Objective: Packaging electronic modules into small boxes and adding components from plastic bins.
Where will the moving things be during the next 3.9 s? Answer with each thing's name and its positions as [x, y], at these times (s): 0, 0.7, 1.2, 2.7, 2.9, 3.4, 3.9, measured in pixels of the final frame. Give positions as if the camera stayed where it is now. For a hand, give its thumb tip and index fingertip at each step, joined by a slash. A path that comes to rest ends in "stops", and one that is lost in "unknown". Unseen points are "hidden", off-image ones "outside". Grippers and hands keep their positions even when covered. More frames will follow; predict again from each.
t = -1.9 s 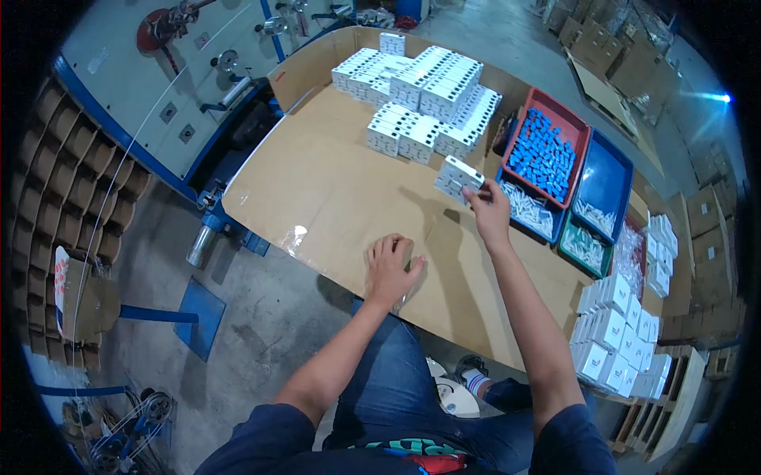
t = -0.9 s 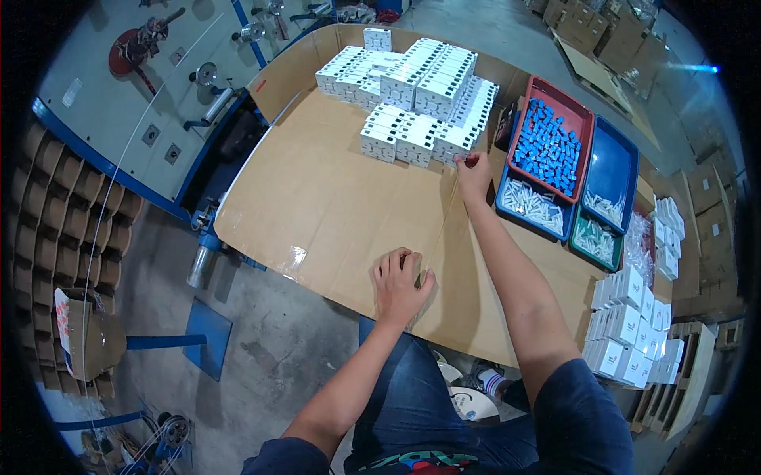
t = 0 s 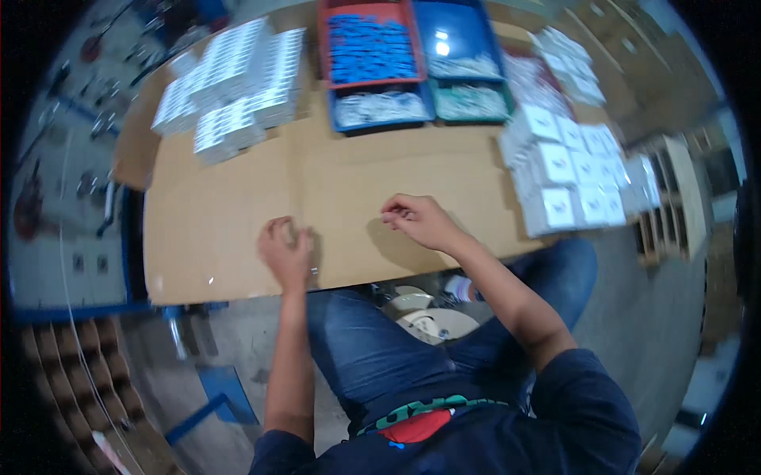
small white box module with red logo: [556, 209] [556, 209] [556, 211] [455, 226] [459, 228] [467, 232] [477, 239]
left hand: [301, 231]/[288, 220] [449, 315]/[446, 312] [435, 298]/[431, 303] [445, 207]/[451, 196] [448, 213]/[453, 205] [453, 218]/[461, 212] [462, 225]/[467, 210]
right hand: [388, 213]/[386, 211] [542, 234]/[557, 209] [540, 234]/[552, 213] [490, 252]/[499, 219] [458, 264]/[464, 201] [470, 271]/[462, 203] [475, 275]/[473, 213]

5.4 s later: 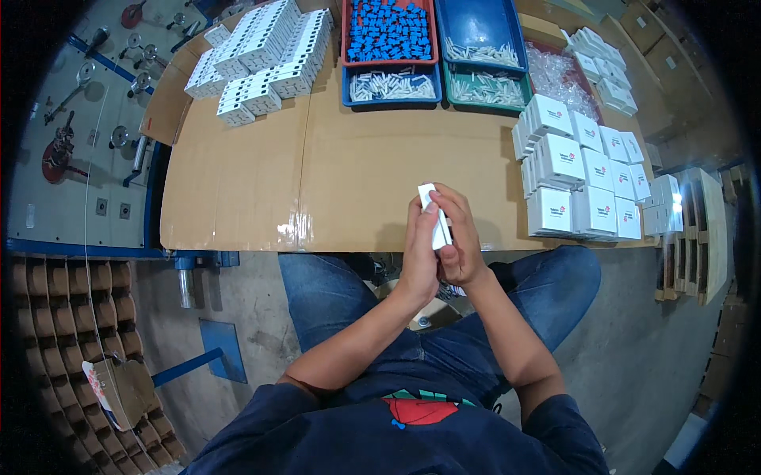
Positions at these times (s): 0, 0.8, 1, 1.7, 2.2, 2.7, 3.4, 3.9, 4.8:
small white box module with red logo: [435, 216] [440, 208] [442, 209] [438, 213] [422, 209] [430, 224] [431, 227] [434, 221] [425, 222]
left hand: [429, 206]/[439, 195] [427, 195]/[452, 200] [431, 200]/[455, 203] [432, 207]/[454, 207] [387, 188]/[433, 193] [395, 191]/[443, 202] [403, 197]/[443, 207] [451, 253]/[418, 182] [433, 229]/[417, 181]
right hand: [445, 252]/[434, 192] [432, 238]/[435, 189] [434, 240]/[435, 189] [443, 236]/[435, 196] [425, 245]/[432, 185] [415, 266]/[429, 190] [428, 263]/[431, 193] [446, 220]/[435, 186] [416, 256]/[427, 185]

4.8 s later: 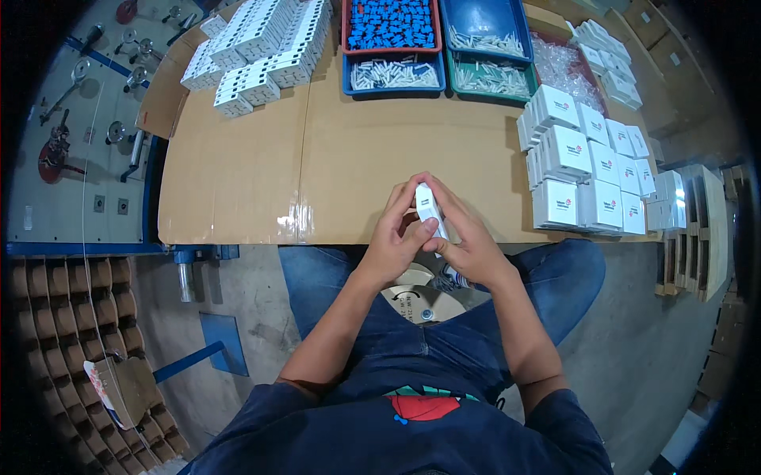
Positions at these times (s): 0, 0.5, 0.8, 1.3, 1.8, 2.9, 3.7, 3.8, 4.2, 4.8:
small white box module with red logo: [429, 214] [430, 214] [418, 210] [419, 219] [411, 225] [406, 234] [428, 225] [425, 222] [431, 219] [431, 219]
left hand: [437, 220]/[421, 171] [434, 219]/[423, 179] [413, 201]/[415, 171] [449, 253]/[399, 174] [418, 261]/[400, 189] [403, 260]/[399, 198] [382, 190]/[436, 196] [383, 189]/[438, 196] [388, 188]/[440, 194] [395, 188]/[445, 194]
right hand: [420, 249]/[431, 176] [428, 235]/[432, 181] [424, 239]/[428, 182] [418, 234]/[421, 181] [406, 225]/[404, 194] [417, 224]/[406, 199] [417, 261]/[418, 208] [419, 260]/[421, 203] [428, 241]/[421, 195] [434, 225]/[423, 198]

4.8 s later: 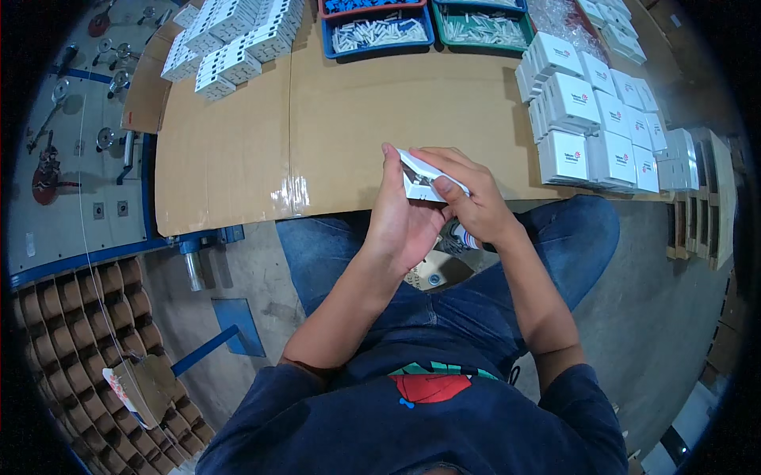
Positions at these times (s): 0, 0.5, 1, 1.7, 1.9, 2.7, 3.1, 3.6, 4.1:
small white box module with red logo: [428, 177] [425, 174] [421, 172] [405, 162] [417, 160] [407, 192] [405, 198] [403, 203] [411, 203]
left hand: [386, 146]/[442, 149] [363, 150]/[436, 151] [360, 151]/[430, 147] [368, 140]/[396, 128] [443, 190]/[382, 120] [414, 240]/[393, 145] [414, 233]/[391, 152] [407, 251]/[387, 158] [430, 258]/[392, 160]
right hand: [432, 183]/[417, 154] [432, 208]/[422, 152] [430, 195]/[423, 150] [437, 193]/[425, 152] [456, 161]/[437, 132] [409, 195]/[404, 153] [417, 194]/[408, 155] [416, 195]/[403, 161] [432, 190]/[402, 159]

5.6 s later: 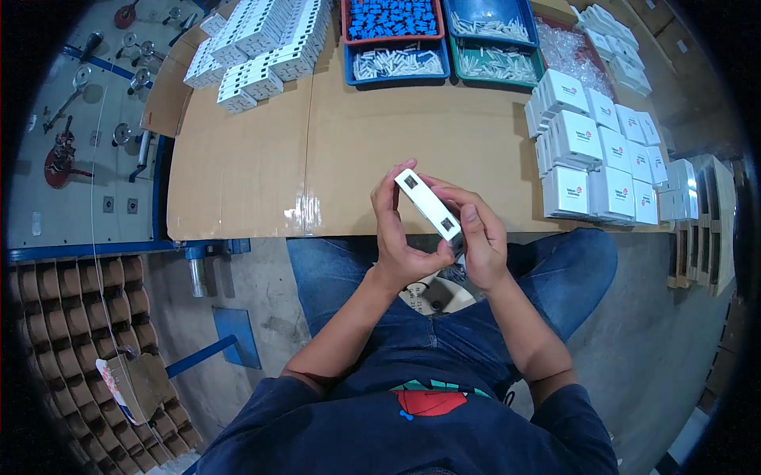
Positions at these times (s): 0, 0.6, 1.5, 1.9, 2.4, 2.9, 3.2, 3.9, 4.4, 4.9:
small white box module with red logo: [429, 205] [414, 194] [442, 199] [443, 199] [440, 198] [434, 186] [442, 193] [432, 204] [434, 207] [422, 196]
left hand: [447, 236]/[390, 167] [382, 174]/[424, 174] [402, 174]/[451, 179] [407, 173]/[452, 175] [404, 172]/[452, 174] [454, 215]/[401, 156] [430, 207]/[416, 153] [417, 186]/[437, 180] [420, 192]/[436, 184] [426, 191]/[417, 160]
right hand: [469, 204]/[433, 190] [426, 236]/[425, 189] [438, 219]/[434, 176] [442, 210]/[436, 178] [445, 208]/[434, 175] [450, 216]/[444, 161] [440, 234]/[445, 159] [428, 241]/[429, 176] [444, 216]/[440, 177] [443, 213]/[437, 169]

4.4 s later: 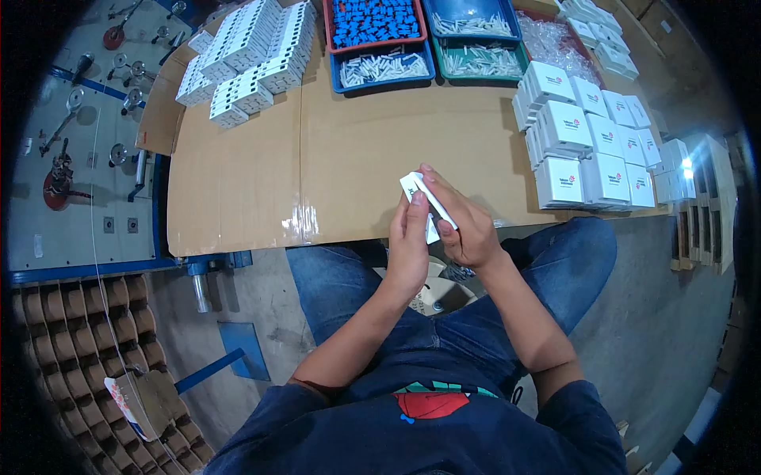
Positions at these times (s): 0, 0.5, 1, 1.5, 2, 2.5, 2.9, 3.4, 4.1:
small white box module with red logo: [426, 207] [414, 197] [417, 198] [418, 200] [417, 196] [403, 204] [400, 196] [409, 200] [430, 202]
left hand: [411, 193]/[428, 184] [417, 192]/[406, 162] [434, 208]/[412, 168] [435, 210]/[415, 172] [429, 209]/[408, 170] [403, 214]/[390, 167] [365, 183]/[407, 167] [355, 179]/[423, 181] [395, 180]/[442, 178]
right hand: [436, 215]/[429, 177] [435, 212]/[426, 169] [434, 220]/[426, 182] [434, 217]/[428, 187] [435, 213]/[426, 174] [438, 212]/[433, 193] [453, 201]/[466, 204] [433, 232]/[426, 190] [425, 232]/[426, 171]

